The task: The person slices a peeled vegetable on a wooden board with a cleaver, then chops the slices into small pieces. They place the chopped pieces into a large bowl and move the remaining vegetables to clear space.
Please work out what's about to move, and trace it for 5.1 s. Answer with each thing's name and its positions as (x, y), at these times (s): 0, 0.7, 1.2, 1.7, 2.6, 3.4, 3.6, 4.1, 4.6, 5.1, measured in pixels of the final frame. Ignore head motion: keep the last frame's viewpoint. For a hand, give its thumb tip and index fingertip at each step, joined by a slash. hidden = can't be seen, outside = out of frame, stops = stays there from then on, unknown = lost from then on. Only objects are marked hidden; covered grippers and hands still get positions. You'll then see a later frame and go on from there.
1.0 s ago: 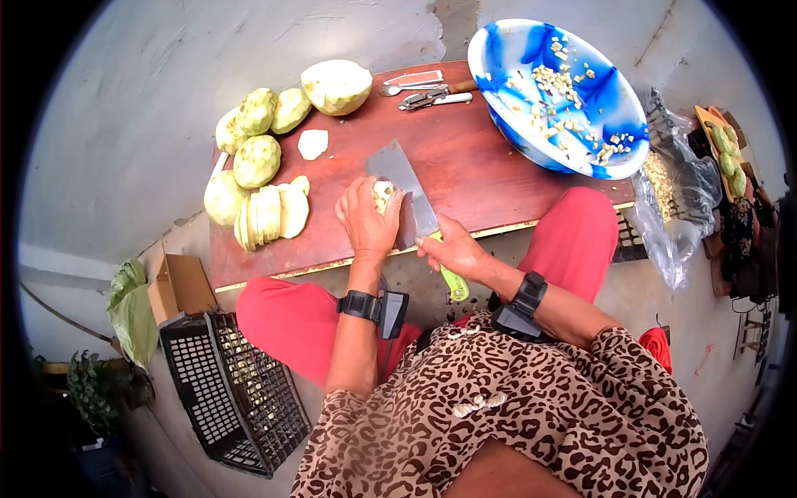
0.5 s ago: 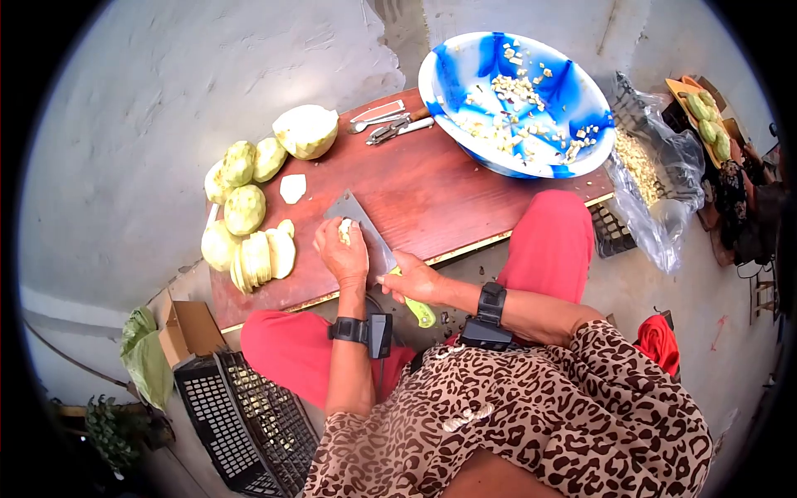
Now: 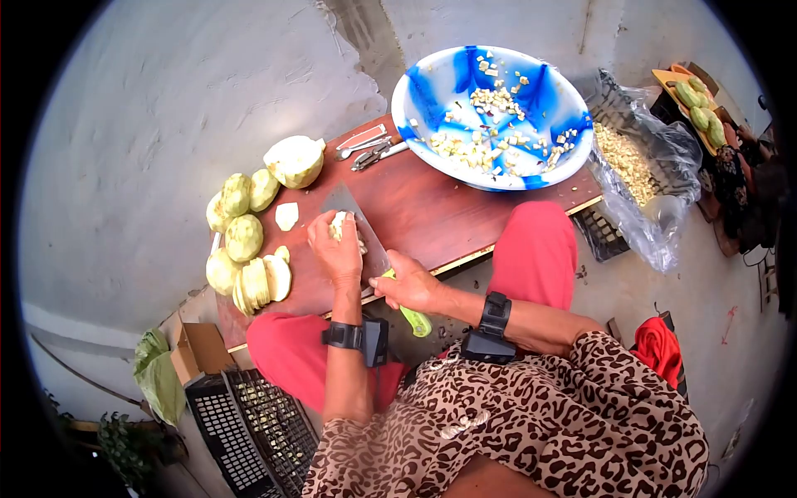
cleaver with green handle: (367, 245) (479, 127) (478, 127) (438, 147) (381, 234) stops
handful of chopped pale vegetable: (342, 229) (444, 103) (460, 151) stops
left hand: (349, 218)/(335, 215) (443, 108)/(435, 94) (439, 134)/(443, 122) (382, 173)/(388, 174) (404, 263)/(407, 254) (407, 275)/(396, 268) (401, 278)/(386, 268) (404, 275)/(387, 271) stops
right hand: (371, 283)/(374, 272) (478, 175)/(494, 169) (476, 171)/(493, 164) (437, 174)/(436, 173) (391, 241)/(398, 252) (411, 265)/(413, 255) (424, 220)/(422, 210) (438, 127)/(421, 110) (470, 147)/(467, 152) (519, 84)/(525, 69)

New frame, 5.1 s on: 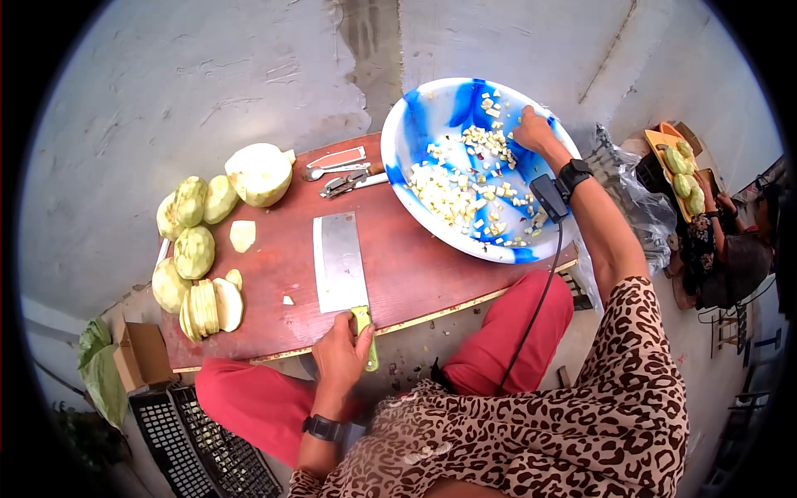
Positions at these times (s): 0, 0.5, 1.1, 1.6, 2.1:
cluster of loose vegetable cubes: (488, 142) (465, 157) (436, 142) (460, 162) (460, 162)
right hand: (516, 130)/(525, 115) (449, 159)/(451, 163) (429, 153)/(437, 135) (502, 177)/(500, 160) (495, 224)/(494, 217)

